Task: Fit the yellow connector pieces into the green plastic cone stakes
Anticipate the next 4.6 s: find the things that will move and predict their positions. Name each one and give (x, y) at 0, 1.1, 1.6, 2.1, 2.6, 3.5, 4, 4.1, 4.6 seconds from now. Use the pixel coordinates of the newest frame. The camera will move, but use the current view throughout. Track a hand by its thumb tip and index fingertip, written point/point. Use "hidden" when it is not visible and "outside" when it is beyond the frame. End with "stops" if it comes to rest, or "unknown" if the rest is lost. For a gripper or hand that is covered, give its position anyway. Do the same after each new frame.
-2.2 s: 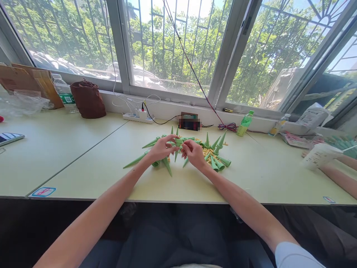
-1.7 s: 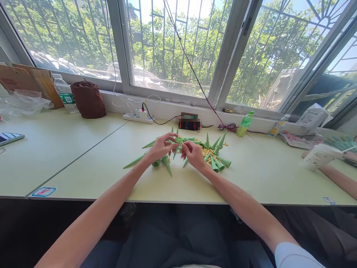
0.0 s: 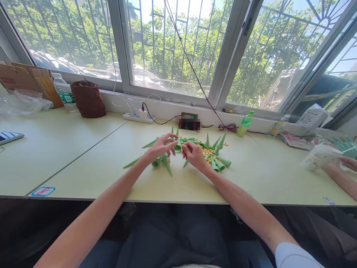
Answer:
left hand: (180, 142)/(179, 139) (179, 147)/(181, 138) (180, 144)/(180, 144) (179, 140)/(174, 148) stops

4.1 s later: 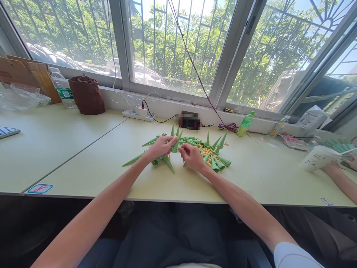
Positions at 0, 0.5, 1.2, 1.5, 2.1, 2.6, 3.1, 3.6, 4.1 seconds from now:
left hand: (179, 139)/(171, 147) (179, 139)/(172, 148) (179, 140)/(172, 148) (179, 140)/(172, 148) (180, 140)/(172, 148) (180, 140)/(172, 148) (180, 140)/(173, 149) (181, 144)/(178, 147) (181, 144)/(178, 147)

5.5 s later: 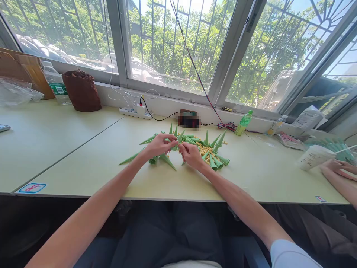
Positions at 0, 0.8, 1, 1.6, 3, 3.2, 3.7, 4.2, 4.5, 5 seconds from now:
right hand: (179, 144)/(181, 154) (178, 146)/(181, 155) (178, 146)/(181, 155) (178, 146)/(181, 155) (178, 146)/(181, 155) (179, 146)/(181, 155) (179, 146)/(181, 155) (180, 145)/(182, 156) (179, 144)/(181, 155) (178, 145)/(178, 147)

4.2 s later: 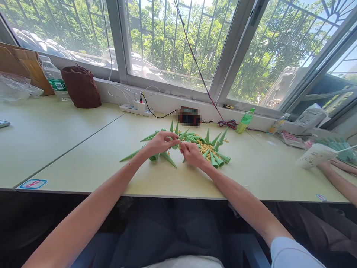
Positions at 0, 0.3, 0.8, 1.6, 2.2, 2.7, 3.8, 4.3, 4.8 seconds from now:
left hand: (181, 141)/(179, 141) (181, 141)/(178, 142) (180, 138)/(175, 141) (183, 143)/(179, 142) (179, 134)/(177, 137) (180, 135)/(176, 144) (182, 141)/(181, 136) (181, 139)/(180, 134) (181, 136)/(179, 143)
right hand: (180, 143)/(183, 154) (180, 142)/(181, 152) (178, 143)/(179, 144) (184, 137)/(184, 151) (185, 136)/(186, 146) (183, 138)/(183, 146) (184, 138)/(186, 145) stops

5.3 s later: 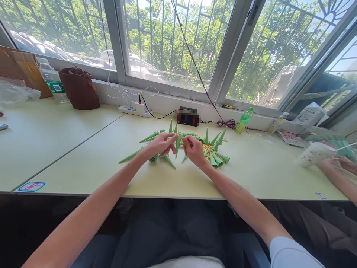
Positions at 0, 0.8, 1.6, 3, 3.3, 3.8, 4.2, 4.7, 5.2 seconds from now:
left hand: (180, 136)/(180, 142) (178, 134)/(175, 146) (182, 142)/(184, 137) (181, 147)/(180, 137) (181, 147)/(182, 137) (180, 138)/(183, 139) (179, 135)/(182, 140) stops

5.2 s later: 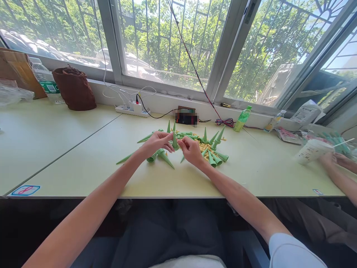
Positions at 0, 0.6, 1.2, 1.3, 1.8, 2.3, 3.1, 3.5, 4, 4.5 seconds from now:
left hand: (176, 135)/(179, 141) (177, 135)/(178, 142) (178, 136)/(178, 144) (178, 136)/(177, 144) (178, 136)/(177, 144) (179, 135)/(176, 145) (180, 137)/(177, 145) (181, 141)/(179, 143) (181, 152)/(182, 142) (181, 151)/(180, 138)

